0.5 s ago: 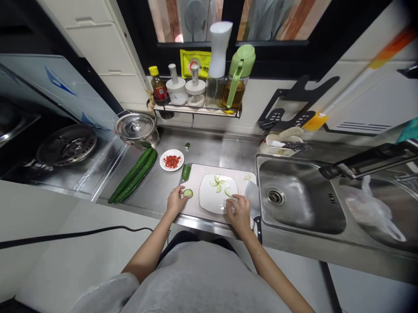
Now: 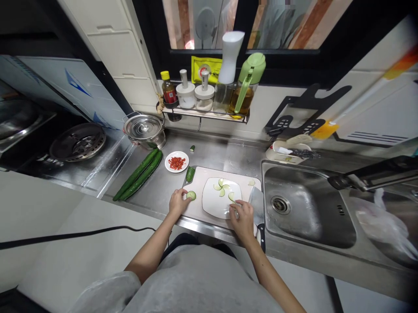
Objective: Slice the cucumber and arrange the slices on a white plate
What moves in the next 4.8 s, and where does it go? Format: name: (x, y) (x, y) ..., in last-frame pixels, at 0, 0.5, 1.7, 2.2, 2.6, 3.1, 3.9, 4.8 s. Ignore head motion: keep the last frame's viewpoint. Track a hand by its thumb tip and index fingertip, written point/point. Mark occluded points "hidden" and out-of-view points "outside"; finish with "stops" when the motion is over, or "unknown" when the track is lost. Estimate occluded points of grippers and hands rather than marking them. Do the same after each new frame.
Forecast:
thin cucumber slice: (191, 196) (190, 195) (219, 198) (215, 198) (216, 194) (215, 195) (218, 198) (221, 199)
left hand: (190, 198)/(187, 194) (187, 195)/(186, 192) (212, 191)/(211, 198) (215, 200)/(210, 199) (198, 192)/(194, 193) unknown
right hand: (232, 208)/(230, 206) (231, 208)/(228, 206) (224, 194)/(222, 197) (219, 194)/(216, 195) (221, 190)/(219, 193) (220, 193)/(219, 195) (222, 198)/(220, 199) (223, 198)/(225, 200)

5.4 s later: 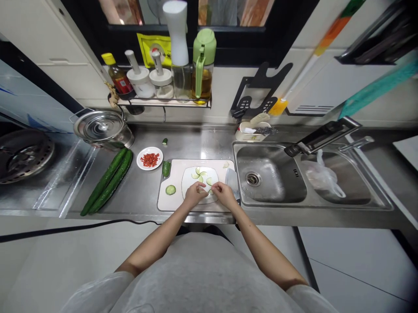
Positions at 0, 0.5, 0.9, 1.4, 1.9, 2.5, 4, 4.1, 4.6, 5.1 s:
left hand: (208, 193)/(206, 187) (209, 187)/(209, 183) (208, 186)/(209, 182) (210, 184)/(209, 183) (210, 183)/(210, 184) (210, 183)/(209, 184) (211, 183)/(210, 183) (211, 183)/(209, 182) (211, 183)/(209, 183) (178, 177)/(178, 174)
right hand: (213, 188)/(212, 189) (215, 182)/(214, 183) (215, 181)/(214, 182) (215, 181)/(214, 181) (223, 181)/(221, 180) (219, 183)/(218, 184) (219, 181)/(218, 182) (218, 181)/(218, 182) (220, 179)/(220, 180) (234, 183)/(233, 180)

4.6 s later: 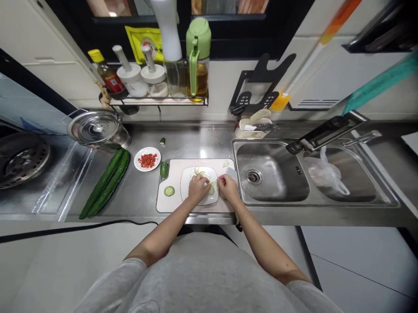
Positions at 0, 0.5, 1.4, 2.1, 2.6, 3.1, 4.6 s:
thin cucumber slice: (169, 190) (168, 191) (167, 191) (167, 191) (178, 192) (182, 192) (195, 195)
left hand: (209, 184)/(208, 183) (175, 178)/(175, 175) (166, 192)/(164, 190) (168, 189)/(169, 184) (178, 193)/(179, 184) (180, 185)/(183, 202) (195, 193)/(194, 193)
right hand: (219, 179)/(218, 180) (233, 183)/(232, 180) (232, 188)/(232, 184) (212, 189)/(211, 185) (183, 190)/(183, 191) (188, 190)/(187, 191) (199, 194)/(197, 196)

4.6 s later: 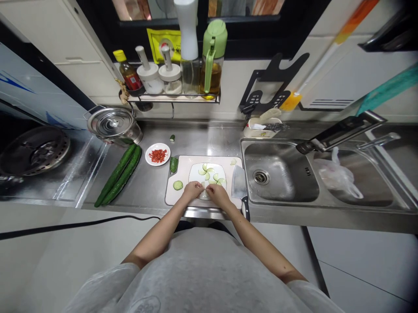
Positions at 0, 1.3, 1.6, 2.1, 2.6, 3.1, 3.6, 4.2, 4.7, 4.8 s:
left hand: (204, 188)/(203, 189) (204, 189)/(205, 189) (204, 189)/(204, 189) (204, 189)/(205, 188) (204, 189)/(204, 188) (205, 188)/(205, 187) (202, 186)/(203, 185) (202, 187)/(203, 187) (168, 179)/(168, 177) (165, 181)/(165, 180)
right hand: (208, 189)/(206, 191) (208, 190)/(207, 191) (207, 190)/(207, 191) (209, 194)/(207, 193) (208, 193)/(207, 192) (208, 193)/(207, 192) (209, 194)/(206, 192) (208, 194)/(206, 192) (233, 183)/(230, 178) (237, 182)/(234, 178)

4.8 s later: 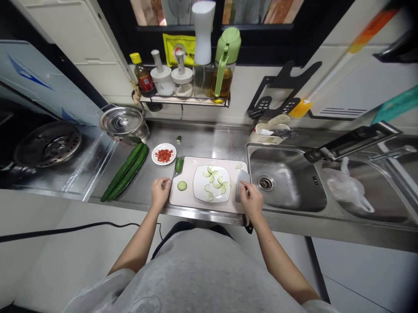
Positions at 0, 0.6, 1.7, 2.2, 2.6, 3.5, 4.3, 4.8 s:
thin cucumber slice: (182, 185) (181, 185) (188, 185) (202, 187) (203, 186) (209, 190) stops
left hand: (169, 181)/(169, 179) (181, 185)/(177, 185) (189, 182)/(187, 180) (202, 185)/(201, 182) (201, 187)/(203, 181) (202, 186)/(200, 184) (206, 194)/(203, 185) (204, 195)/(203, 190)
right hand: (242, 186)/(239, 182) (233, 192)/(230, 187) (217, 189)/(214, 184) (203, 186)/(204, 187) (205, 186)/(206, 188) (210, 185)/(210, 187) (210, 191)/(211, 194) (213, 190)/(212, 189)

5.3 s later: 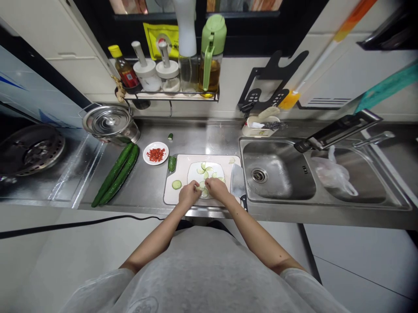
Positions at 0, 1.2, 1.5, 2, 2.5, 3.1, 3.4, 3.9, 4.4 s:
left hand: (200, 191)/(199, 187) (205, 186)/(200, 187) (205, 186)/(199, 188) (205, 186)/(200, 188) (201, 186)/(198, 187) (182, 178)/(181, 180) (176, 183)/(173, 180) (178, 186)/(176, 181) (180, 185)/(177, 182)
right hand: (207, 184)/(207, 186) (214, 188)/(216, 185) (212, 188)/(215, 185) (214, 187)/(216, 185) (208, 193)/(211, 194) (227, 178)/(229, 184) (239, 177)/(240, 182) (230, 180)/(232, 185) (223, 184)/(225, 189)

